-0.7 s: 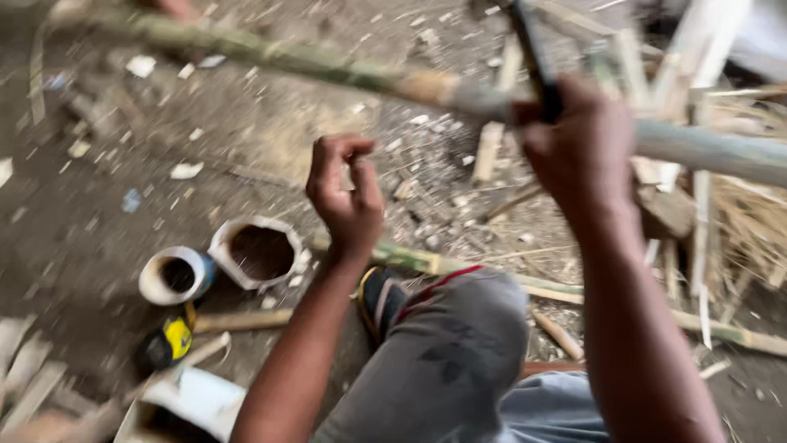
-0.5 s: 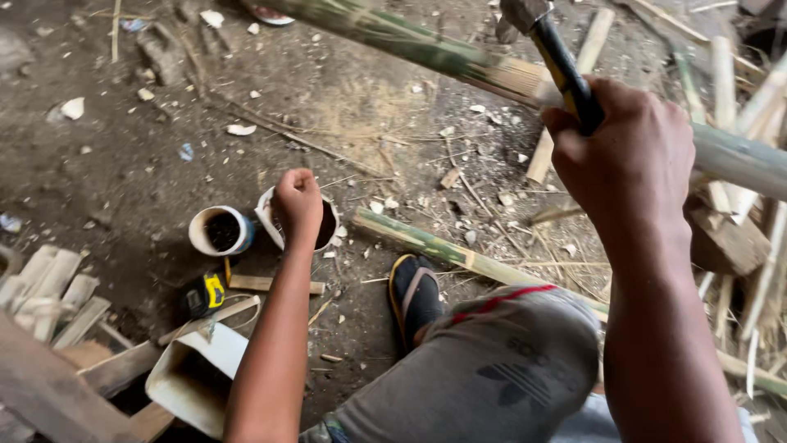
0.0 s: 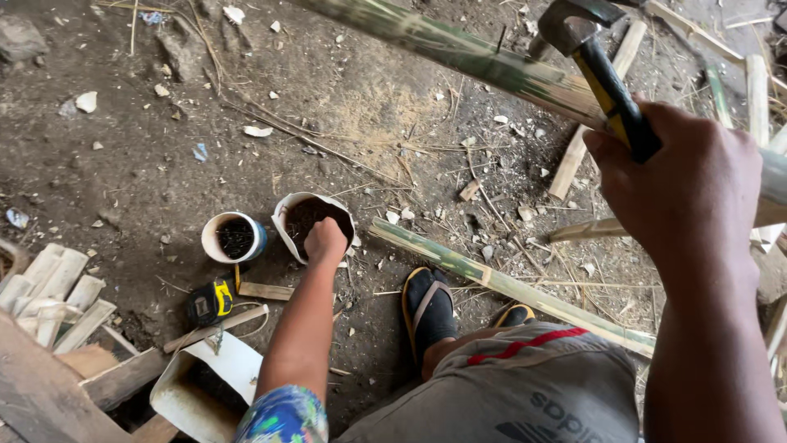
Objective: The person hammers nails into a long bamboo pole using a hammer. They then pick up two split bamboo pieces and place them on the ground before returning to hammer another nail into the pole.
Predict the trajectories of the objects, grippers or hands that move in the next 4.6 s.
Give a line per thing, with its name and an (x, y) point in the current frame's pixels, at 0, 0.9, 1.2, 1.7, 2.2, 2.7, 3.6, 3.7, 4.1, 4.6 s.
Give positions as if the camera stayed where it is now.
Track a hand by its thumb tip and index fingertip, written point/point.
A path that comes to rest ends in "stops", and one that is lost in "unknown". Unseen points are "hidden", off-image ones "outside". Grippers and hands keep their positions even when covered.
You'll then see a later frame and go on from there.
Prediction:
claw hammer with black and yellow handle: (614, 101) (613, 71) (607, 81) (658, 90) (675, 110) (669, 119) outside outside outside outside
long green bamboo pole: (584, 103) (578, 84) (577, 93) (608, 91) (617, 103) (612, 97) (603, 126) (627, 126) (643, 111) (626, 102)
small blue and white cup of nails: (234, 237) (234, 237) (234, 237) (234, 237) (241, 236) (265, 203) (463, 212) (495, 214) stops
small metal nail: hidden hidden hidden (432, 112) hidden hidden hidden outside outside outside
left hand: (335, 229)/(335, 230) (239, 226)/(242, 227) (235, 222)/(238, 229) (406, 133)/(410, 142) (267, 251)/(266, 246) (293, 214)/(298, 206) (734, 101)/(725, 102) outside outside outside
right hand: (601, 136)/(632, 144) (563, 141)/(585, 140) (563, 144)/(586, 137) (623, 106)/(624, 119) (633, 108)/(637, 119) (633, 102)/(631, 120) outside outside outside outside

